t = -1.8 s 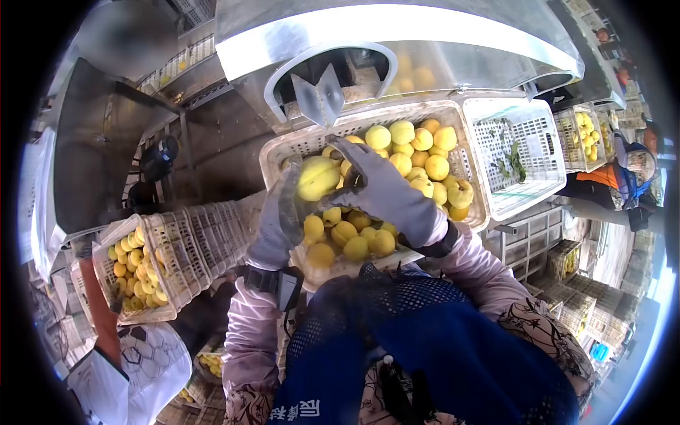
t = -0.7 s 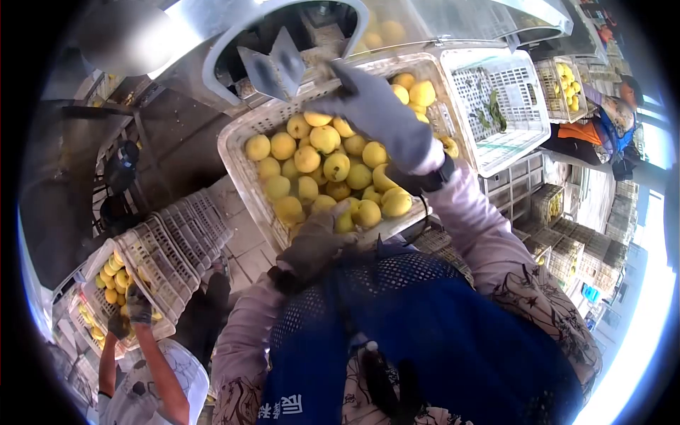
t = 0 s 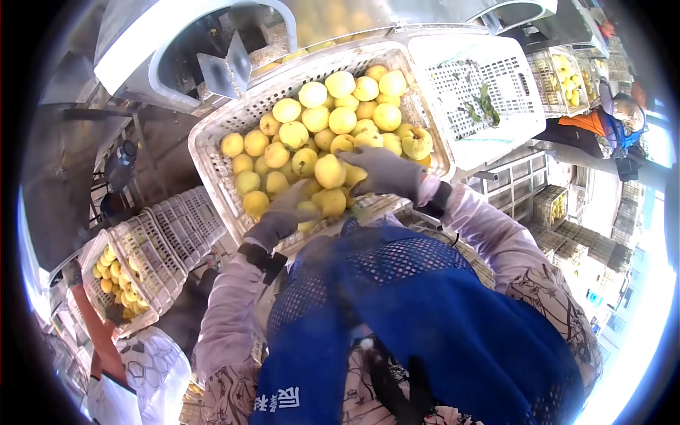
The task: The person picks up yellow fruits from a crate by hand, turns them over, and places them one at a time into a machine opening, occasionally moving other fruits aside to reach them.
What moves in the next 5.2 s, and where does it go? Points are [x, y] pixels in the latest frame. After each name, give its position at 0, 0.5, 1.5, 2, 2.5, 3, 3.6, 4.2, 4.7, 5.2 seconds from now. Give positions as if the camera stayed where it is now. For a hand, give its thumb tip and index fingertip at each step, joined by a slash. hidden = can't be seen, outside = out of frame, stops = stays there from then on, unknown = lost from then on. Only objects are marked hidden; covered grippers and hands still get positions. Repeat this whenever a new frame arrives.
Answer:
yellow peach: [330, 171] [305, 166] [204, 161] [203, 64] hidden hidden hidden hidden hidden hidden
yellow peach: [330, 202] [311, 196] [210, 201] [215, 207] [229, 155] [241, 150] [221, 47] hidden hidden hidden
yellow peach: hidden hidden hidden hidden hidden hidden hidden [284, 112] [271, 121] [266, 158]
yellow peach: hidden hidden hidden hidden hidden hidden hidden hidden [259, 152] [217, 168]
yellow peach: hidden hidden hidden hidden hidden hidden hidden hidden [257, 183] [231, 214]
left hand: [320, 212]/[316, 187] [317, 210]/[322, 197] [196, 152]/[226, 147] [229, 200]/[205, 157] [234, 169]/[210, 137] [212, 120]/[252, 145] [251, 151]/[226, 134] [284, 167]/[266, 156] [274, 159]/[268, 141] [182, 175]/[228, 146]
right hand: [354, 186]/[340, 151] [310, 168]/[311, 155] [222, 170]/[212, 124] [204, 84]/[230, 42] [236, 184]/[221, 128] [248, 175]/[226, 117] [196, 64]/[229, 29] [289, 123]/[289, 99] [271, 112]/[278, 117] [270, 179]/[255, 119]

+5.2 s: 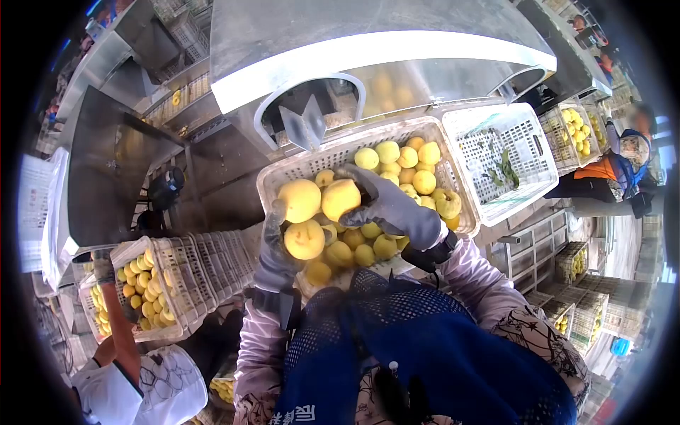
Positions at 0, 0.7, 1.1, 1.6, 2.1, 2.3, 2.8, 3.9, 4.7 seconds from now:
yellow peach: [341, 199] [306, 124] hidden hidden hidden hidden hidden hidden hidden
yellow peach: [300, 200] [250, 221] [268, 202] [320, 201] [306, 131] [297, 110] hidden hidden hidden
yellow peach: [305, 239] [255, 252] [273, 240] [312, 250] [297, 212] [291, 239] [294, 194] hidden hidden
yellow peach: hidden hidden hidden hidden hidden hidden [365, 157] [365, 157] [382, 155]
left hand: [271, 197]/[308, 185] [230, 219]/[259, 210] [235, 199]/[274, 193] [310, 214]/[315, 190] [293, 191]/[292, 162] [297, 229]/[276, 190] [294, 201]/[292, 172] [358, 198]/[338, 172] [368, 181]/[358, 165]
right hand: [343, 214]/[334, 168] [296, 138]/[314, 102] [289, 172]/[307, 135] [325, 207]/[318, 173] [300, 147]/[314, 114] [289, 122]/[301, 98] [305, 219]/[305, 161] [355, 165]/[369, 137] [391, 155]/[376, 151]

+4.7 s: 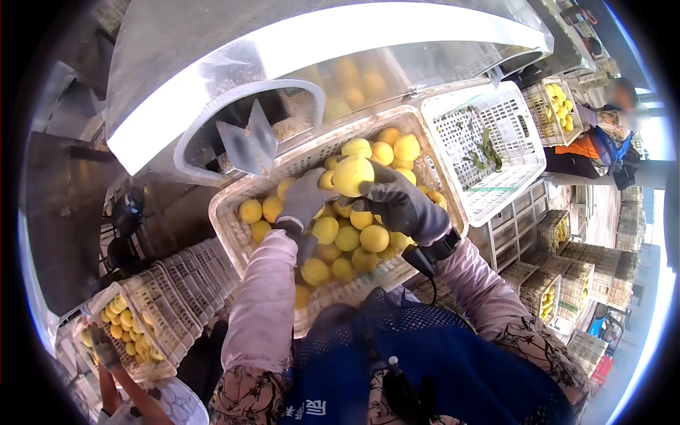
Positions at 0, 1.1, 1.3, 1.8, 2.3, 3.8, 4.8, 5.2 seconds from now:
yellow peach: [353, 175] [239, 130] hidden hidden hidden hidden hidden hidden
yellow peach: [329, 181] [221, 251] [239, 231] [264, 227] [247, 214] hidden hidden hidden
yellow peach: hidden [248, 285] [264, 270] [274, 272] [258, 259] [253, 210] [251, 150] [248, 142]
left hand: [337, 190]/[324, 170] [222, 260]/[236, 234] [265, 254]/[225, 219] [267, 260]/[242, 219] [241, 223]/[249, 193] [213, 164]/[235, 169] [238, 227]/[235, 207] [245, 166]/[226, 145]
right hand: [365, 179]/[345, 168] [222, 141]/[241, 107] [220, 150]/[227, 112] [276, 243]/[274, 177] [265, 241]/[250, 168] [255, 148]/[267, 115] [262, 167]/[254, 117] [270, 147]/[256, 108]

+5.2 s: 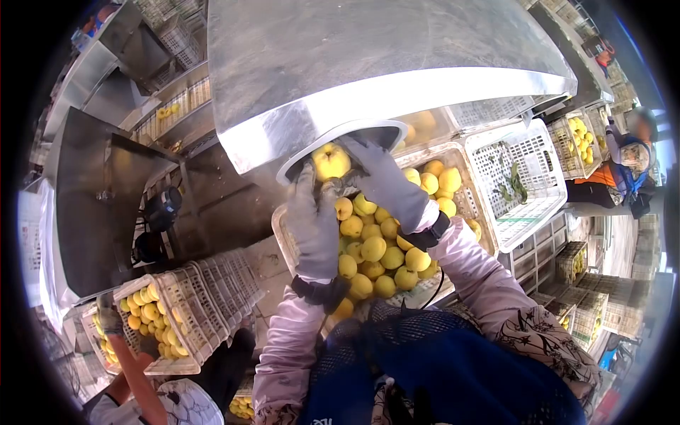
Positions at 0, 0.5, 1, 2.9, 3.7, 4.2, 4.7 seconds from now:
yellow peach: hidden hidden [413, 213] [278, 267] [328, 247] [356, 222] [331, 167]
yellow peach: hidden hidden hidden [277, 307] [310, 288] [342, 275] [317, 277]
left hand: [329, 182]/[311, 161] [395, 213]/[371, 192] [423, 222]/[413, 200] [252, 272]/[289, 255] [298, 246]/[322, 237] [331, 248]/[334, 228] [313, 250]/[315, 231]
right hand: [348, 169]/[338, 133] [409, 207]/[419, 175] [449, 191]/[441, 183] [297, 224]/[321, 163] [342, 263]/[331, 214] [354, 248]/[354, 191] [323, 182]/[335, 146]

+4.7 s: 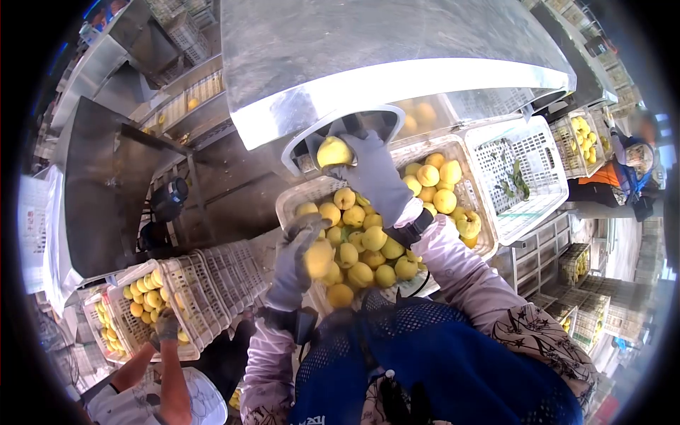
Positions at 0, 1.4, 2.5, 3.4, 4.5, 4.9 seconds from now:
yellow peach: [318, 258] [326, 140] hidden hidden hidden hidden
yellow peach: hidden hidden [392, 240] [344, 164] hidden hidden
yellow peach: hidden hidden hidden [306, 220] [337, 228] [341, 171]
yellow peach: hidden hidden hidden [304, 261] [320, 275] [316, 243]
left hand: [314, 232]/[317, 214] [334, 246]/[324, 235] [357, 243]/[349, 237] [302, 236]/[307, 215] [302, 228]/[329, 219] [305, 213]/[316, 196]
right hand: [326, 167]/[338, 133] [307, 151]/[333, 120] [402, 243]/[385, 232] [330, 183]/[350, 142] [343, 254]/[336, 194] [330, 197]/[348, 149]

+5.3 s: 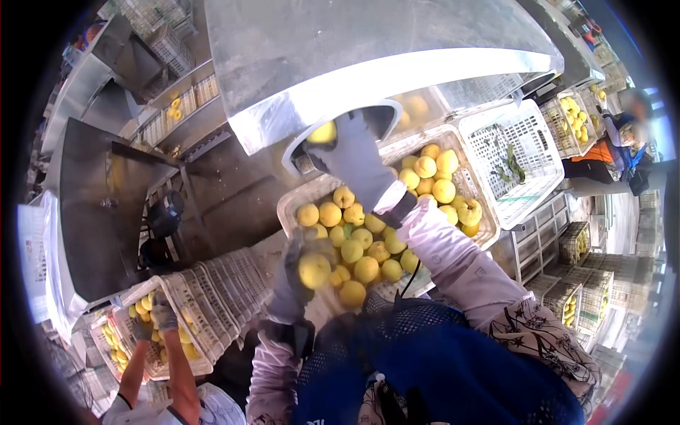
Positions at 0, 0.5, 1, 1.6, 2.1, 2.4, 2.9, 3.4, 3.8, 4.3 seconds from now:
yellow peach: [313, 270] [331, 217] [348, 217] [327, 140] hidden hidden hidden hidden hidden hidden
yellow peach: hidden hidden hidden hidden [411, 257] [429, 230] [431, 211] [374, 237] [338, 163] hidden
yellow peach: hidden hidden hidden hidden hidden [399, 211] [383, 209] [333, 217] [277, 221] [299, 236]
yellow peach: hidden hidden hidden hidden hidden hidden [379, 247] [325, 259] [281, 259] [302, 280]
left hand: [317, 252]/[309, 226] [331, 230]/[325, 202] [334, 201]/[345, 203] [322, 240]/[330, 242] [374, 258]/[364, 237] [406, 232]/[400, 213] [377, 216]/[393, 213] [338, 238]/[332, 203] [259, 227]/[284, 217] [289, 250]/[305, 229]
right hand: [306, 148]/[330, 110] [345, 243]/[342, 186] [359, 236]/[339, 185] [306, 150]/[330, 120] [415, 252]/[407, 220] [430, 243]/[421, 222] [444, 211]/[424, 214] [380, 265]/[359, 203] [326, 184]/[342, 138] [318, 181]/[330, 140]

